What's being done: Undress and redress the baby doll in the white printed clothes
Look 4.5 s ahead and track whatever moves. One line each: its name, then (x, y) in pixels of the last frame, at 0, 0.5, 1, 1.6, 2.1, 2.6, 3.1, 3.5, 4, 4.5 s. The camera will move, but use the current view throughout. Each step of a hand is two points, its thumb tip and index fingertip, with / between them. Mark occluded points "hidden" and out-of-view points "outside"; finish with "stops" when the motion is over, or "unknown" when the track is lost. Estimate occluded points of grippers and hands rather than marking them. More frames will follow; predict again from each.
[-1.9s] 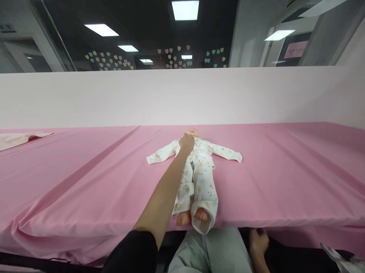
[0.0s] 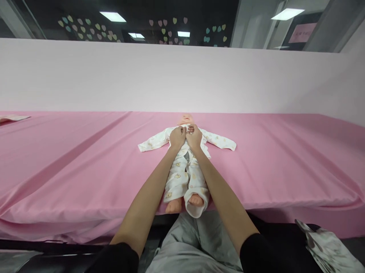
white printed baby shirt: (187, 142) (188, 140) (189, 141) (190, 140) (191, 137) (197, 138) (189, 137) (189, 136) (188, 135) (188, 144)
white printed baby pants: (186, 179) (186, 179) (186, 179) (186, 179) (186, 179) (186, 179) (186, 179) (186, 179) (186, 179) (188, 171)
left hand: (185, 128)/(185, 130) (186, 131)/(186, 133) (187, 132)/(189, 132) (184, 134)/(183, 133) (187, 140)/(188, 142) (186, 143)/(187, 143) (185, 142)/(186, 145) (186, 142)/(186, 143) (148, 142)/(135, 137) (177, 141)/(179, 134)
right hand: (190, 132)/(188, 127) (191, 134)/(189, 131) (190, 137)/(189, 128) (199, 138)/(198, 132) (190, 143)/(189, 140) (191, 143)/(191, 143) (190, 142)/(188, 140) (188, 145)/(185, 133) (234, 140)/(242, 133) (192, 141)/(198, 131)

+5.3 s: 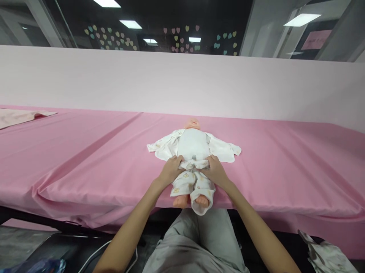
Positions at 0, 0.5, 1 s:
white printed baby pants: (193, 180) (193, 186) (195, 190)
left hand: (187, 166)/(183, 164) (185, 214)/(181, 169) (190, 216)/(182, 174)
right hand: (199, 167)/(205, 165) (202, 208)/(206, 166) unknown

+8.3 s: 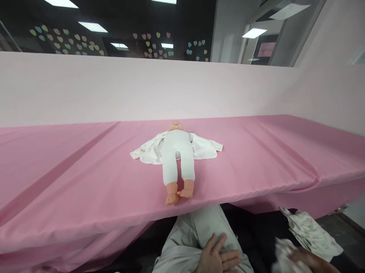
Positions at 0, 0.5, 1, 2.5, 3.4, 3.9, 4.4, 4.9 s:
white printed baby shirt: (177, 146) (177, 146) (177, 146) (186, 147) (181, 148) (184, 147) stops

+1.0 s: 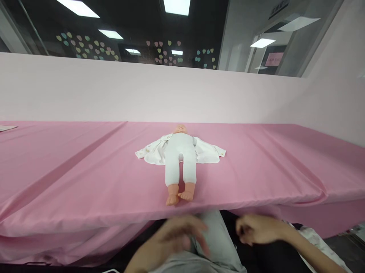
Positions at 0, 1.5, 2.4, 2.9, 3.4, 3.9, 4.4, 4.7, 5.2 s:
white printed baby shirt: (181, 149) (189, 150) (184, 151) (187, 150) stops
left hand: (188, 236)/(200, 232) (156, 147)/(149, 146) (153, 154)/(150, 147) (155, 151)/(155, 145) (158, 153)/(151, 146) (159, 152)/(158, 144) (153, 150)/(152, 142) (150, 152)/(149, 145) (163, 150)/(162, 145)
right hand: (247, 243)/(244, 242) (169, 151)/(167, 150) (165, 155)/(161, 147) (163, 150)/(162, 147) (162, 149)/(162, 148) (163, 145)/(162, 144) (167, 144)/(164, 140) (168, 142)/(165, 139) (165, 143)/(163, 140)

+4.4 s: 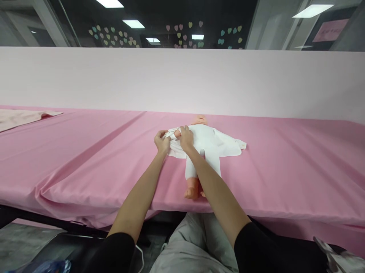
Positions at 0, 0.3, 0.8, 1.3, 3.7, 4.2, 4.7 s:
baby doll: (202, 149) (203, 149) (202, 149) (203, 148) (149, 134) stops
left hand: (169, 139)/(168, 132) (165, 141)/(165, 134) (178, 140)/(177, 135) (187, 143)/(187, 137) (141, 130)/(143, 133) (142, 128)/(139, 127) (188, 137)/(188, 134)
right hand: (183, 134)/(180, 130) (184, 132)/(182, 129) (181, 134)/(179, 130) (186, 136)/(192, 128) (234, 147)/(235, 145) (234, 148)/(235, 146) (237, 145)/(234, 139)

